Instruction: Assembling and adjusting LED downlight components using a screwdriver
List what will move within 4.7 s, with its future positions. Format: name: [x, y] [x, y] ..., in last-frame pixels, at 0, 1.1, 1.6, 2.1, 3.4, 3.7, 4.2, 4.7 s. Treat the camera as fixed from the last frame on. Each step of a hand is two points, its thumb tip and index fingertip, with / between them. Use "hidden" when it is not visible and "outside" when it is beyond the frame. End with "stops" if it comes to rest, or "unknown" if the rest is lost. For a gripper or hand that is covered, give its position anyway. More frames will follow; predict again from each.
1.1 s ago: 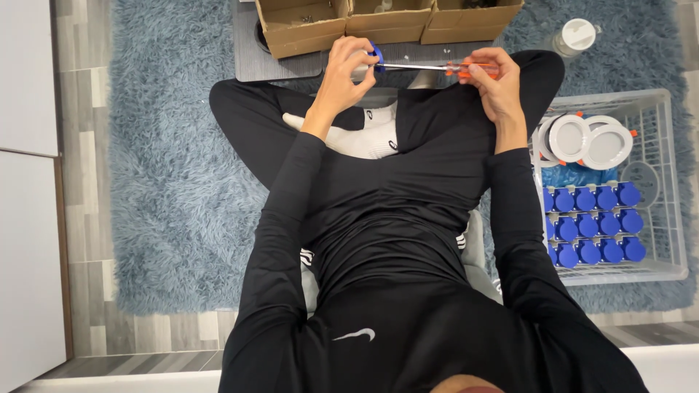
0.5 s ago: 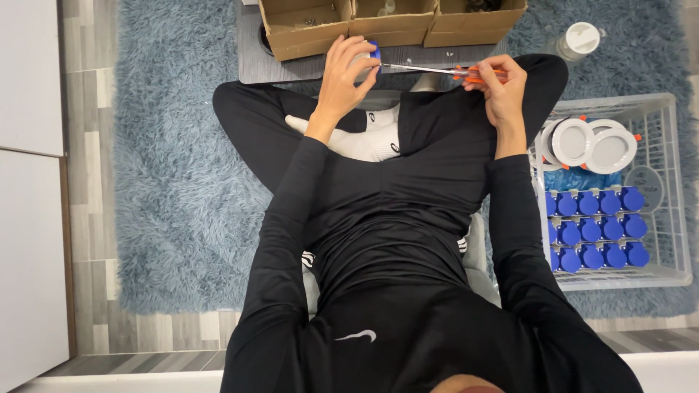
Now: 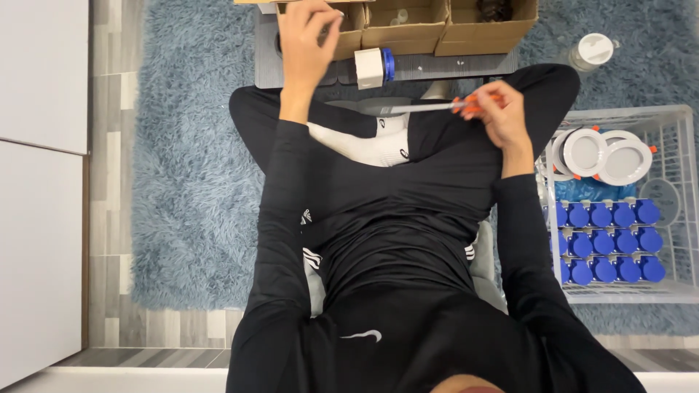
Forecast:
orange-handled screwdriver: [442, 107] [378, 198] [376, 200] [383, 199] [411, 177] [406, 172] [399, 185] [397, 180]
blue flip-lid socket with black back: [388, 64] [384, 67] [373, 62] [345, 91] [344, 148] [345, 144] [341, 149] [339, 135]
left hand: [339, 16]/[337, 15] [380, 88]/[396, 54] [377, 83]/[378, 56] [345, 92]/[348, 81] [363, 134]/[361, 143] [361, 131]/[356, 141] [358, 134]/[356, 148] [360, 120]/[353, 130]
right hand: [476, 94]/[478, 95] [403, 191]/[397, 185] [395, 206]/[380, 190] [404, 204]/[402, 199] [434, 185]/[423, 192] [422, 188]/[421, 173] [416, 198]/[406, 192] [417, 192]/[404, 198]

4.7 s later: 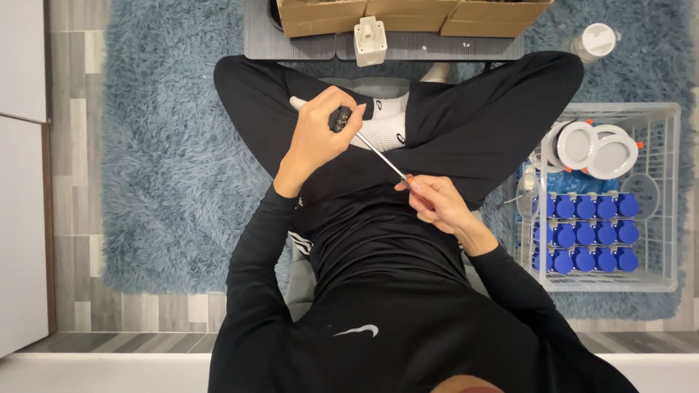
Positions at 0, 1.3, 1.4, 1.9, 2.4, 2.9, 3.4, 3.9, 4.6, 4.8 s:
orange-handled screwdriver: [395, 169] [396, 169] [394, 165] [399, 160] [394, 172] [379, 166] [378, 181] stops
blue flip-lid socket with black back: [341, 119] [344, 120] [343, 116] [343, 112] [346, 116] [323, 98] [364, 130] [391, 151] stops
left hand: [363, 104]/[355, 114] [366, 106]/[359, 118] [364, 101]/[358, 113] [366, 96]/[356, 111] [363, 99]/[356, 117] [342, 83]/[337, 91] [372, 123]/[376, 119] [376, 128]/[391, 141] [372, 127]/[389, 147] [379, 130]/[395, 143]
right hand: [414, 182]/[401, 187] [411, 184]/[400, 182] [410, 181]/[400, 179] [408, 177]/[410, 163] [410, 182]/[399, 192] [397, 178]/[390, 176] [396, 168]/[397, 152] [380, 172]/[396, 130] [384, 177]/[396, 138] [378, 173]/[395, 132]

